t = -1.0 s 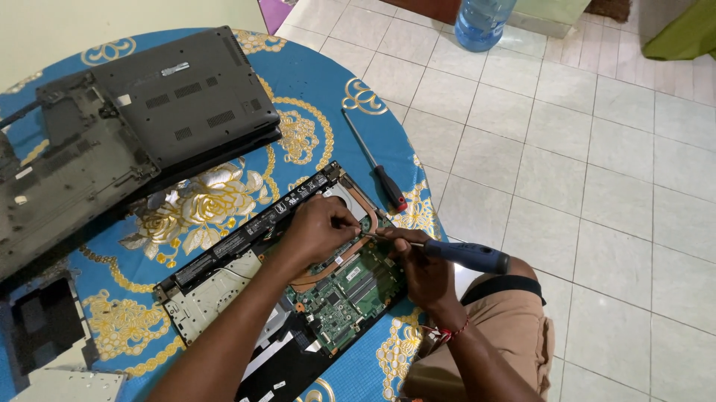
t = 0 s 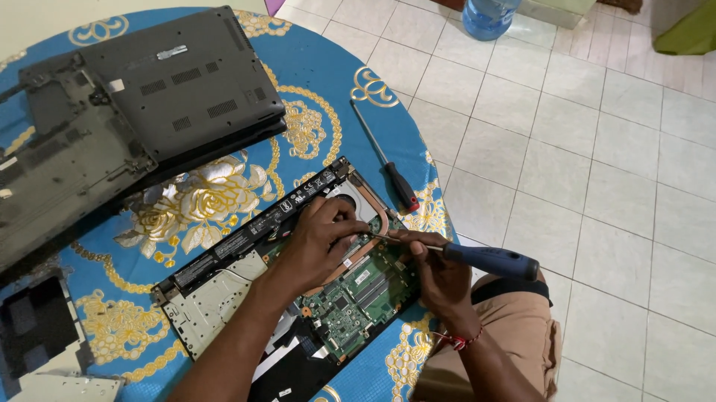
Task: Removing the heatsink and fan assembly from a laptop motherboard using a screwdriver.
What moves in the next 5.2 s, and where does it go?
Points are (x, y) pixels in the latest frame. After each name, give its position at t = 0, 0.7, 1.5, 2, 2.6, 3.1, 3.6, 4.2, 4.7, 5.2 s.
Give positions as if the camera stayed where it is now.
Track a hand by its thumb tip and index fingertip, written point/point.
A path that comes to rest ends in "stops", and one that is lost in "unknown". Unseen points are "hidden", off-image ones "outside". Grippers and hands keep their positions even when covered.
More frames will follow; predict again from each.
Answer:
blue-handled screwdriver: (456, 254) (457, 244) (457, 244) (461, 242) (462, 238) (463, 241) (447, 250) stops
left hand: (351, 235)/(366, 234) (351, 233)/(365, 232) (352, 236)/(364, 233) (341, 223)/(355, 206) (345, 221)/(355, 202) (324, 204)/(328, 175) outside outside (171, 401)/(174, 399) outside/(170, 378)

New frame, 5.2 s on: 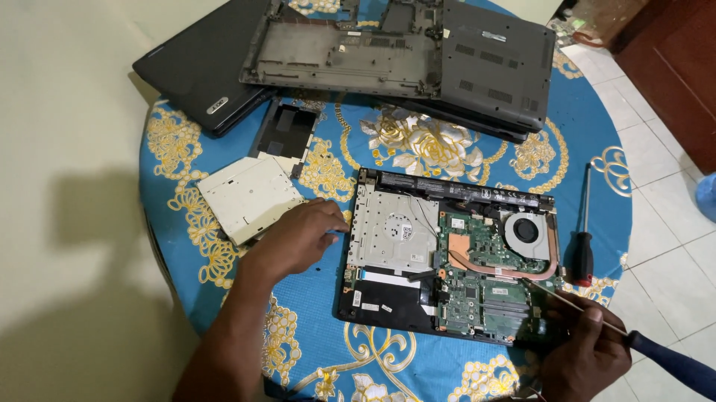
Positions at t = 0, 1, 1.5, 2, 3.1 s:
blue-handled screwdriver: (634, 339) (631, 339) (639, 345) (438, 298) (434, 260)
left hand: (330, 241)/(344, 234) (332, 247)/(332, 256) (321, 210)/(323, 207) (322, 178)/(326, 173) (334, 219)/(350, 208)
right hand: (598, 309)/(582, 302) (593, 309)/(577, 302) (604, 317)/(588, 306) (398, 275)/(392, 265) (389, 249)/(381, 241)

